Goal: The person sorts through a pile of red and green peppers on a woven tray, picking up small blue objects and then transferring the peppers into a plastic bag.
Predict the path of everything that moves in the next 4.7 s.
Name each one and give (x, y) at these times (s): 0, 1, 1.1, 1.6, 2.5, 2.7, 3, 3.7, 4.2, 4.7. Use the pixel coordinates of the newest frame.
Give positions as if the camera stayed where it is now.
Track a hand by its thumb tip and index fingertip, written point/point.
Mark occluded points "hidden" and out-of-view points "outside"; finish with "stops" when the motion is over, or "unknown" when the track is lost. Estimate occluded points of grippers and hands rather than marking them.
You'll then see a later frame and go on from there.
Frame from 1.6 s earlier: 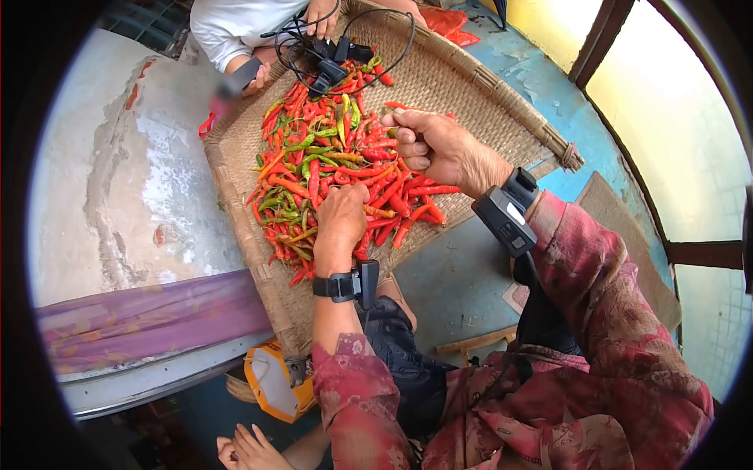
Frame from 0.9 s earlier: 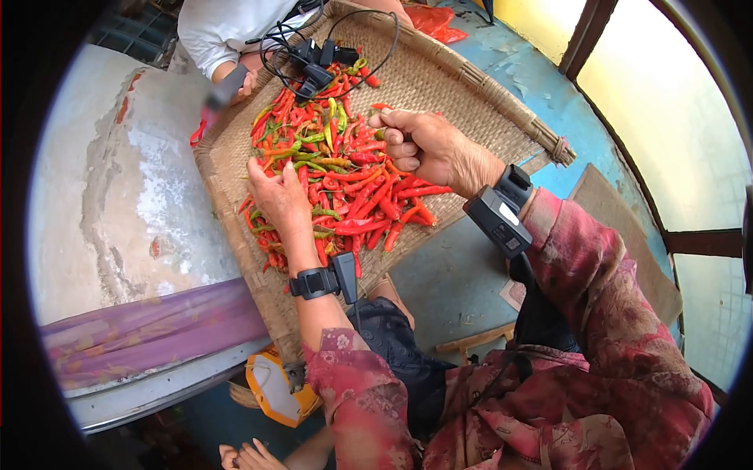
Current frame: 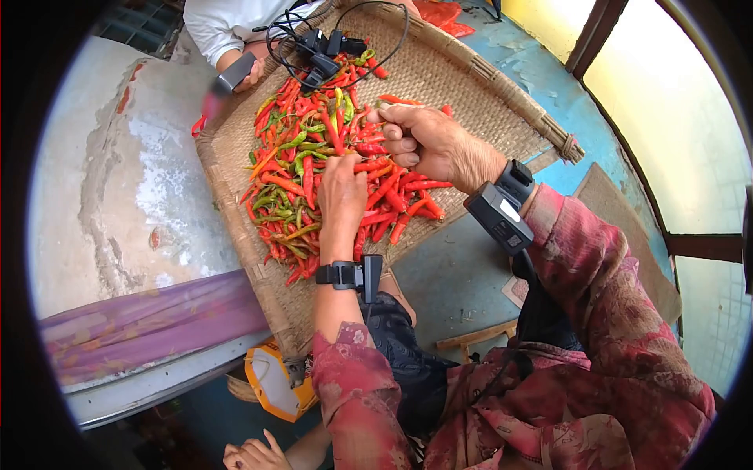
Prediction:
red chili pepper: hidden hidden hidden hidden (317, 132) (337, 105) hidden hidden hidden hidden
left hand: (360, 173)/(354, 157) (321, 137)/(306, 139) (303, 143)/(286, 147) (376, 202)/(364, 188) (331, 128)/(331, 130) (330, 122)/(323, 116) (399, 187)/(378, 183) (373, 161)/(366, 164) (364, 131)/(363, 129) (402, 185)/(406, 166)
right hand: (383, 110)/(375, 119) (397, 101)/(385, 111) (397, 102)/(385, 112) (389, 106)/(378, 116) (404, 97)/(394, 107) unknown

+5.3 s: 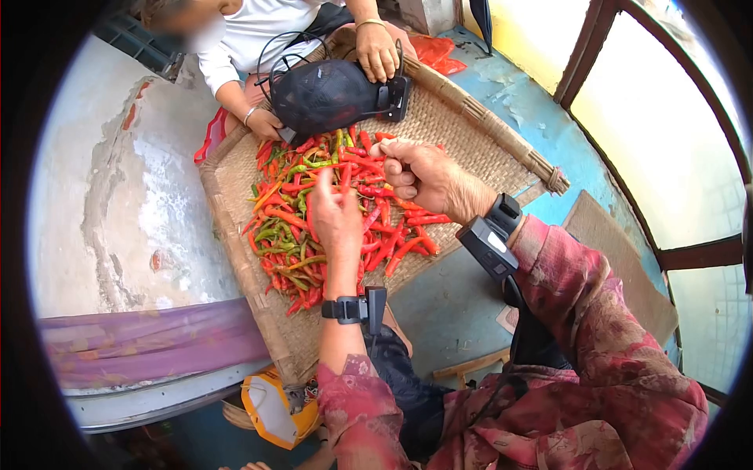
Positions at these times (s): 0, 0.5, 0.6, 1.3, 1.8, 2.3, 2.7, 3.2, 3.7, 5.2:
left hand: (351, 193)/(328, 171) (422, 215)/(420, 205) (423, 209)/(421, 201) (336, 175)/(334, 173) (335, 173)/(332, 161) (344, 228)/(333, 219) (378, 226)/(368, 218) (382, 199)/(384, 187) (386, 213)/(388, 202) (425, 248)/(435, 230)
right hand: (384, 145)/(375, 154) (396, 138)/(385, 147) (402, 133)/(392, 142) (388, 139)/(378, 149) (358, 155)/(352, 166) (375, 148)/(368, 156) (397, 133)/(387, 140) (408, 129)/(398, 136) (386, 143)/(379, 151) (398, 132)/(388, 138)

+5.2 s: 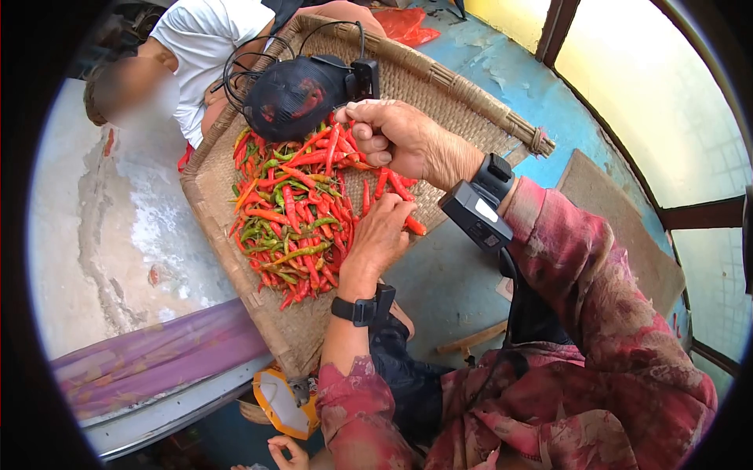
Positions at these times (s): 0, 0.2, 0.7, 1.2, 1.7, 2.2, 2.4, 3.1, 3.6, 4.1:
orange-red chili pepper: (413, 224) (412, 226) (409, 231) (306, 165) hidden hidden hidden hidden hidden hidden
left hand: (404, 227)/(412, 207) (399, 224)/(406, 213) (394, 232)/(405, 215) (323, 158)/(322, 162) (352, 188)/(343, 181) (369, 222)/(364, 214) (373, 221)/(368, 210) (325, 157)/(318, 150) (349, 205)/(339, 190) (355, 230)/(350, 220)
right hand: (351, 113)/(342, 120) (347, 113)/(340, 123) (333, 109)/(319, 111) (353, 107)/(342, 114) (348, 111)/(338, 118) (325, 128)/(317, 136) (335, 120)/(326, 127) (357, 103)/(346, 115) (347, 37)/(318, 65) (356, 27)/(318, 52)

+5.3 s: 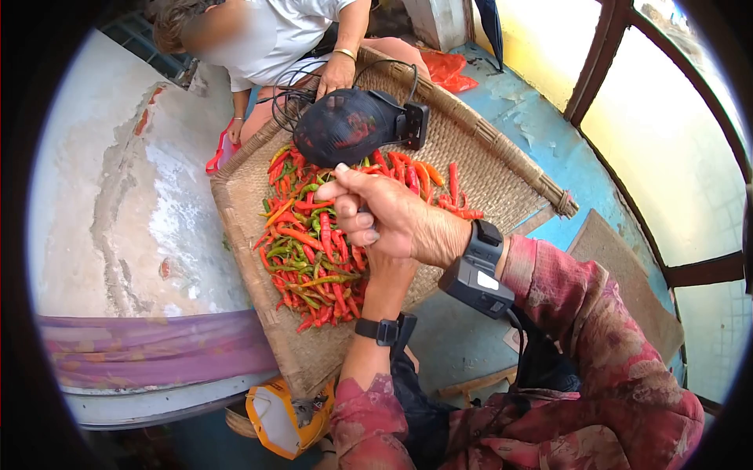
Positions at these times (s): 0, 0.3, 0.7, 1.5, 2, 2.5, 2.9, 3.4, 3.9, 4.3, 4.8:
small blue object: hidden hidden hidden (389, 191) (396, 176) (402, 163) hidden hidden hidden (438, 145) (447, 143)
left hand: (409, 228)/(407, 215) (409, 234)/(405, 222) (401, 238)/(401, 233) (379, 227)/(378, 220) (379, 219)/(376, 204) (377, 226)/(373, 218) (369, 225)/(366, 223) (372, 237)/(369, 224) (371, 235)/(366, 231) (366, 219)/(358, 207) (417, 214)/(417, 202)
right hand: (341, 169)/(326, 196) (360, 138)/(340, 158) (388, 119)/(370, 133) (369, 133)/(344, 146) (383, 136)/(365, 142) (384, 132)/(361, 128) (370, 154)/(351, 165) (353, 164)/(337, 177) (374, 132)/(358, 142) (424, 81)/(405, 86) (431, 81)/(419, 86)

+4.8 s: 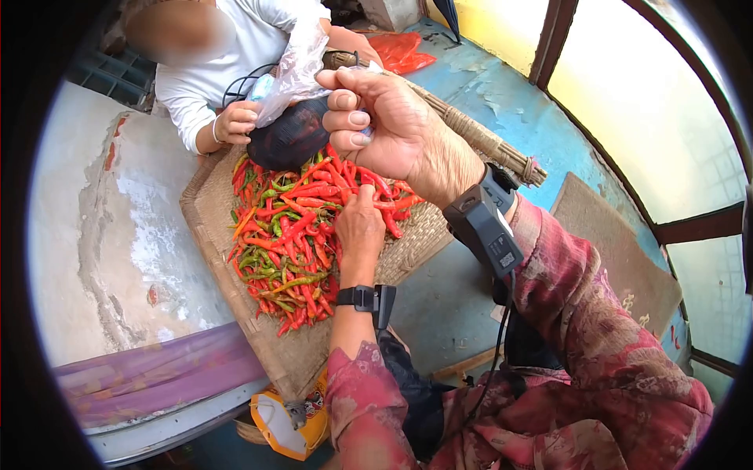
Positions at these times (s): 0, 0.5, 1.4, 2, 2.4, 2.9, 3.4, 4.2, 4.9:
small blue object: (366, 132) (357, 135) (369, 125) (360, 135) (367, 125) (372, 121) (375, 118) (373, 118) hidden
left hand: (372, 204)/(370, 192) (266, 210)/(245, 206) (362, 205)/(360, 208) (384, 227)/(384, 217) (332, 211)/(327, 203) (412, 205)/(413, 194) (367, 201)/(367, 209) (424, 188)/(418, 184) (275, 223)/(257, 220)
right hand: (339, 69)/(325, 79) (330, 81)/(320, 85) (343, 66)/(334, 73) (333, 76)/(323, 84) (343, 67)/(332, 74) (347, 60)/(329, 69) (350, 61)/(342, 65) (344, 59)/(340, 69) (314, 173)/(308, 184)

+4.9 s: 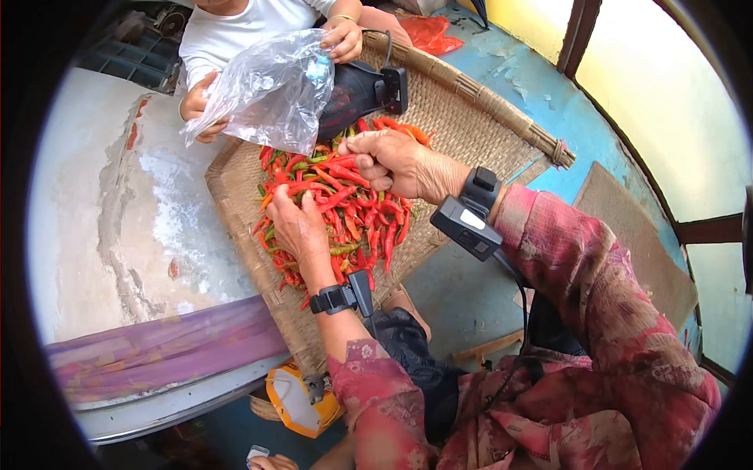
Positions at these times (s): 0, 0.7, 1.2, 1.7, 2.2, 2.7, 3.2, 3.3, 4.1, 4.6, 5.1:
red chili pepper: (299, 188) (270, 207) hidden hidden hidden hidden hidden hidden hidden hidden hidden
left hand: (307, 193)/(288, 190) (266, 209)/(269, 206) (337, 214)/(323, 198) (353, 202)/(348, 196) (382, 217)/(378, 200) (352, 212)/(349, 204) (344, 200)/(339, 199) (369, 210)/(363, 208) (274, 268)/(278, 263) (307, 191)/(305, 188) (389, 200)/(378, 204)
right hand: (350, 142)/(344, 152) (350, 185)/(358, 180) (350, 206)/(364, 205) (352, 174)/(371, 176) (333, 189)/(348, 197) (384, 186)/(400, 186) (387, 182)/(408, 175) (378, 188)/(401, 178) (303, 217)/(303, 221) (337, 120)/(314, 130) (362, 102)/(349, 112)

